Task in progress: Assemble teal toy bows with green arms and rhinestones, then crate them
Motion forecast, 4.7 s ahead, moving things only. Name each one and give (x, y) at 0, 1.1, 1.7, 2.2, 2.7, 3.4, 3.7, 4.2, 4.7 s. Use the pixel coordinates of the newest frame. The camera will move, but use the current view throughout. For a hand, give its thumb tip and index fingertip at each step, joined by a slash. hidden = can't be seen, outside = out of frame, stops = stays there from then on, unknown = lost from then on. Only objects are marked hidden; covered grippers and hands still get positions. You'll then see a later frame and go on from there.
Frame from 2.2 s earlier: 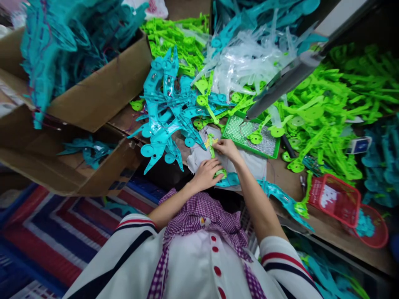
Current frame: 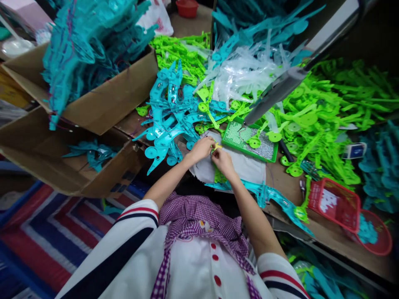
green bow arm with wiring: (216, 164) (216, 163) (215, 164) (215, 164) (215, 163) (215, 164) (214, 163) (214, 156) (215, 164)

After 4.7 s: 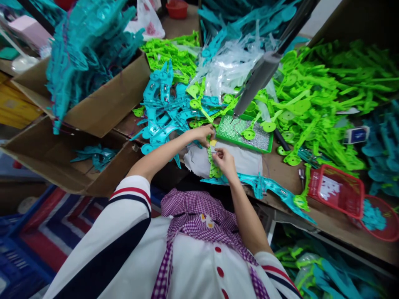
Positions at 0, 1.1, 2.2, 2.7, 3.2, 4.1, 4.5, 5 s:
right hand: (213, 155)/(212, 151) (213, 160)/(214, 162) (210, 160)/(211, 163) (212, 160)/(213, 162) (216, 170)/(217, 168) (211, 150)/(210, 151) (211, 151)/(209, 144) (210, 150)/(208, 148)

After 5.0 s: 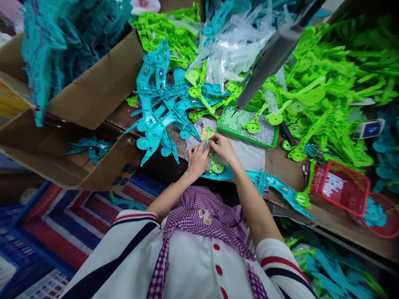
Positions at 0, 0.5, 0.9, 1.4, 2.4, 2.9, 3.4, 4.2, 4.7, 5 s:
green bow arm with wiring: (212, 156) (212, 154) (212, 154) (212, 154) (211, 154) (211, 154) (211, 153) (212, 150) (213, 154) (212, 146)
left hand: (206, 154)/(211, 147) (205, 153)/(210, 149) (206, 149)/(208, 145) (208, 150)/(211, 148) (209, 147)/(211, 147) (209, 147)/(211, 147) (212, 153)/(212, 148) (214, 160)/(215, 159) (215, 160)/(218, 160) (223, 171)/(223, 172)
right hand: (211, 143)/(208, 141) (209, 143)/(207, 141) (209, 142)/(209, 142) (210, 143)/(210, 142) (217, 166)/(217, 163) (213, 165)/(214, 167) (221, 170)/(221, 171) (222, 166)/(224, 167) (228, 174)/(229, 177) (229, 173)/(229, 175)

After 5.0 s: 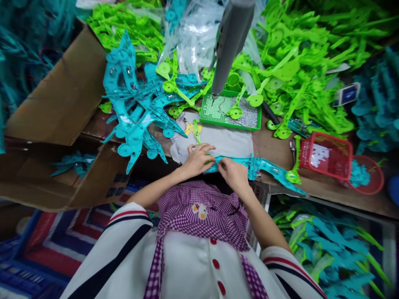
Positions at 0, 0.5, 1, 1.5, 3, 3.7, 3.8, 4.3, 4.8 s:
teal toy bow body: (253, 164) (259, 165) (257, 165) (258, 165) (271, 170) (250, 164) stops
clear plastic insert: hidden hidden hidden hidden hidden hidden hidden (231, 123) (186, 151)
left hand: (213, 163)/(214, 163) (213, 162)/(215, 164) (212, 163)/(217, 161) (213, 163)/(219, 162) (214, 164)/(220, 162) (201, 166)/(202, 164) (200, 166)/(201, 162) (207, 141)/(208, 132) (189, 150)/(185, 143)
right hand: (219, 163)/(220, 165) (229, 157)/(229, 162) (224, 157)/(228, 163) (226, 156)/(230, 163) (238, 151)/(238, 149) (234, 123)/(236, 122) (244, 97)/(253, 92) (239, 137)/(242, 125) (211, 137)/(209, 135)

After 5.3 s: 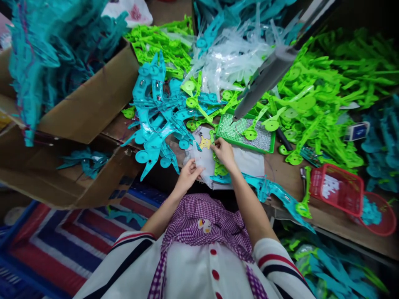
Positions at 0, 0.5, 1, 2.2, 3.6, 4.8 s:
clear plastic insert: (201, 166) (203, 164) (203, 160) (207, 156) (210, 156) (211, 158)
left hand: (205, 167)/(201, 159) (208, 165)/(204, 158) (208, 165)/(204, 158) (213, 156)/(207, 147) (214, 154)/(208, 142) (213, 148)/(216, 146)
right hand: (212, 145)/(213, 145) (214, 147)/(212, 145) (212, 145)/(212, 144) (226, 163)/(223, 162) stops

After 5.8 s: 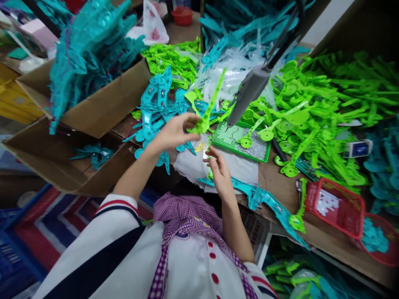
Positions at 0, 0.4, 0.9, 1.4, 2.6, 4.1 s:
green bow arm cover: (211, 105) (201, 167) (209, 164) (211, 163) (210, 163) (213, 165)
left hand: (202, 141)/(202, 123) (203, 201)/(203, 180) (207, 154)/(211, 149) (210, 156)/(213, 152) (210, 152)/(213, 146) (210, 153)/(213, 147)
right hand: (213, 156)/(208, 149) (210, 185)/(208, 183) (215, 173)/(216, 174) (215, 171)/(215, 172) (212, 179)/(211, 168) (241, 103)/(249, 85)

